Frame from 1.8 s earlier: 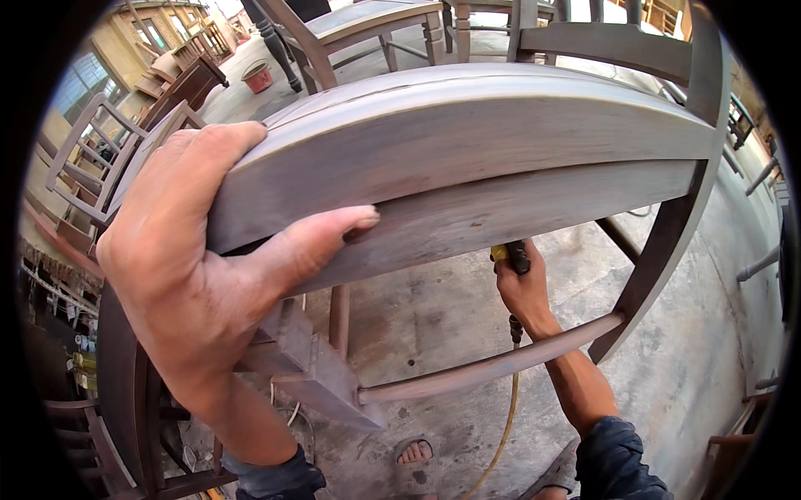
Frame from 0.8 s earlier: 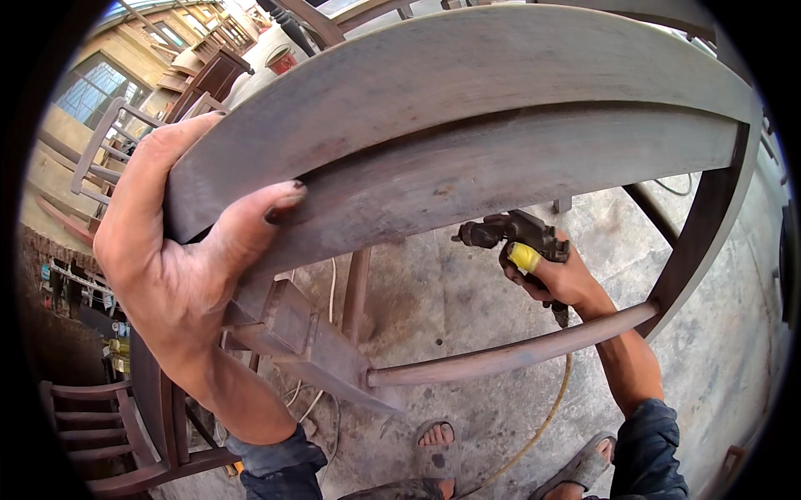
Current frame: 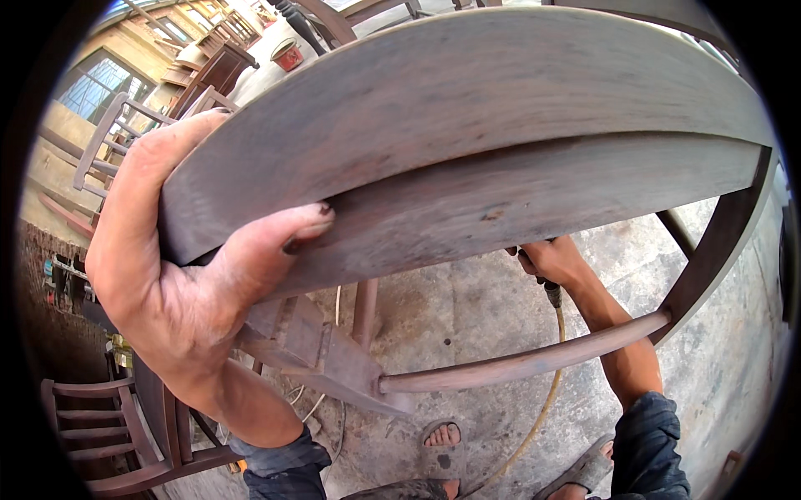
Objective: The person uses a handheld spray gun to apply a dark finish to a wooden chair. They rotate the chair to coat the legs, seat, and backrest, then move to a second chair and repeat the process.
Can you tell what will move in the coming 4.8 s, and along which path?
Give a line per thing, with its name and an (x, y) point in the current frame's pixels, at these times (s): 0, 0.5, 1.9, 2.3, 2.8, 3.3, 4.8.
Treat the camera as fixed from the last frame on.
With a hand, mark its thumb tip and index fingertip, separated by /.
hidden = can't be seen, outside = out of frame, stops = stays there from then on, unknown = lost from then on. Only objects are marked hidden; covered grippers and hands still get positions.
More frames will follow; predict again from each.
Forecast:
black spray gun with cup and hose: (531, 250) (541, 246) (536, 229) (529, 226) (532, 266) (523, 267) (448, 216)
left hand: (296, 214)/(210, 122) (277, 184)/(201, 119) (253, 185)/(169, 120) (264, 196)/(180, 117) (257, 166)/(191, 110) (251, 153)/(182, 94) (376, 80)/(292, 53)
right hand: (507, 229)/(509, 247) (537, 263)/(515, 240) (507, 221)/(506, 233) (500, 222)/(505, 238) (542, 283)/(516, 265) (533, 289)/(520, 290) (432, 241)/(436, 203)

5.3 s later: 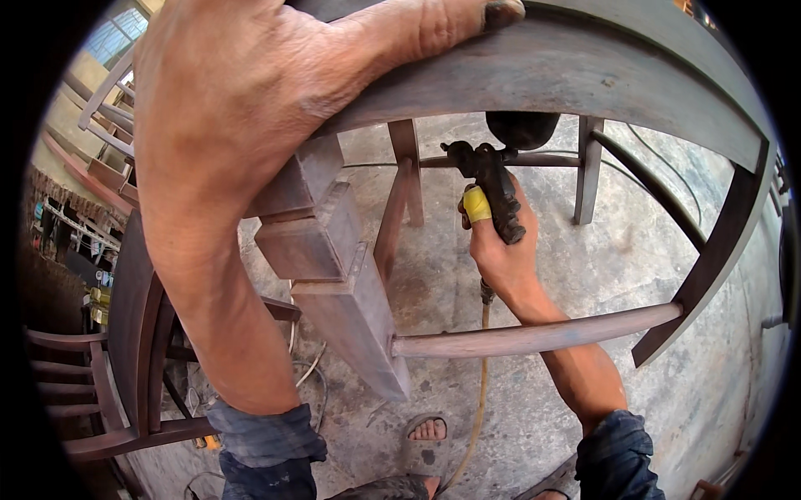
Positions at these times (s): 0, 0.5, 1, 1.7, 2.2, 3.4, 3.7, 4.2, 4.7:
black spray gun with cup and hose: (492, 172) (487, 208) (479, 214) (479, 214) (485, 233) (471, 257) (472, 260) (461, 282) (463, 303)
left hand: (527, 37)/outside (535, 31)/outside (546, 35)/outside (572, 32)/outside (557, 33)/outside (584, 27)/outside (583, 44)/outside outside outside
right hand: (468, 202)/(475, 165) (471, 235)/(476, 200) (466, 239)/(472, 205) (467, 239)/(472, 201) (471, 260)/(480, 223) (454, 285)/(465, 252) (457, 287)/(470, 249) (452, 314)/(459, 275) (452, 334)/(469, 298)

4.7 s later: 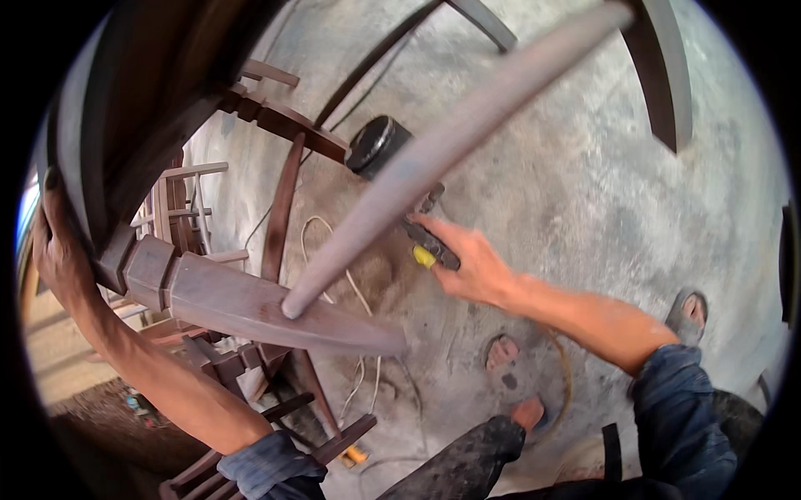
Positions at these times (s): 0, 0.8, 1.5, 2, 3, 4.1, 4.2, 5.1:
black spray gun with cup and hose: (416, 219) (366, 165) (398, 187) (405, 181) (438, 25) (385, 74) (367, 95) (430, 123)
left hand: (50, 189)/(47, 183) (73, 155)/(72, 161) (62, 151)/(72, 163) (74, 161)/(77, 169) (101, 194)/(77, 207) (103, 194)/(78, 211) (102, 194)/(77, 211) (85, 199)/(71, 209)
right hand: (430, 254)/(415, 210) (374, 214)/(359, 164) (413, 227)/(398, 191) (425, 216)/(403, 176) (437, 53)/(426, 27) (396, 105)/(373, 81) (379, 125)/(359, 100) (450, 147)/(438, 143)

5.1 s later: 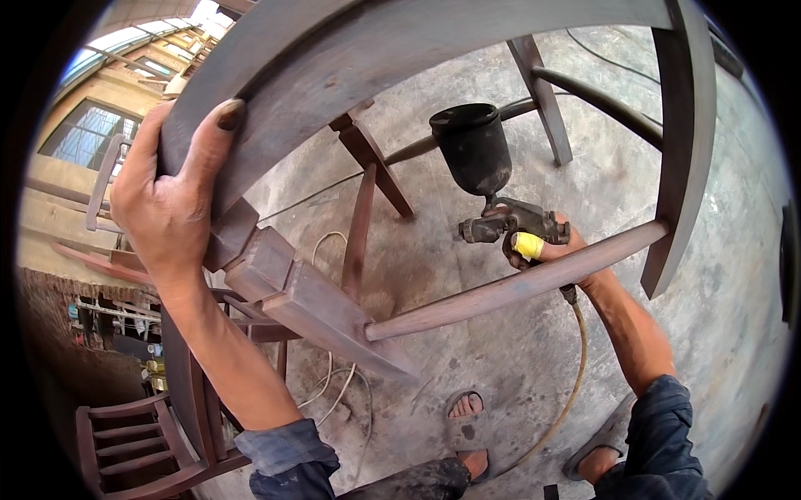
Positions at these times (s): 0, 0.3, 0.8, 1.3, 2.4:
black spray gun with cup and hose: (507, 217) (500, 221) (500, 210) (595, 285) (680, 161)
left hand: (226, 109)/(185, 101) (195, 110)/(171, 106) (197, 106)/(166, 100) (223, 72)/(199, 68) (226, 93)/(197, 85)
right hand: (517, 243)/(502, 232) (514, 248)/(487, 221) (496, 235)/(499, 204) (583, 299)/(589, 275) (668, 182)/(666, 152)

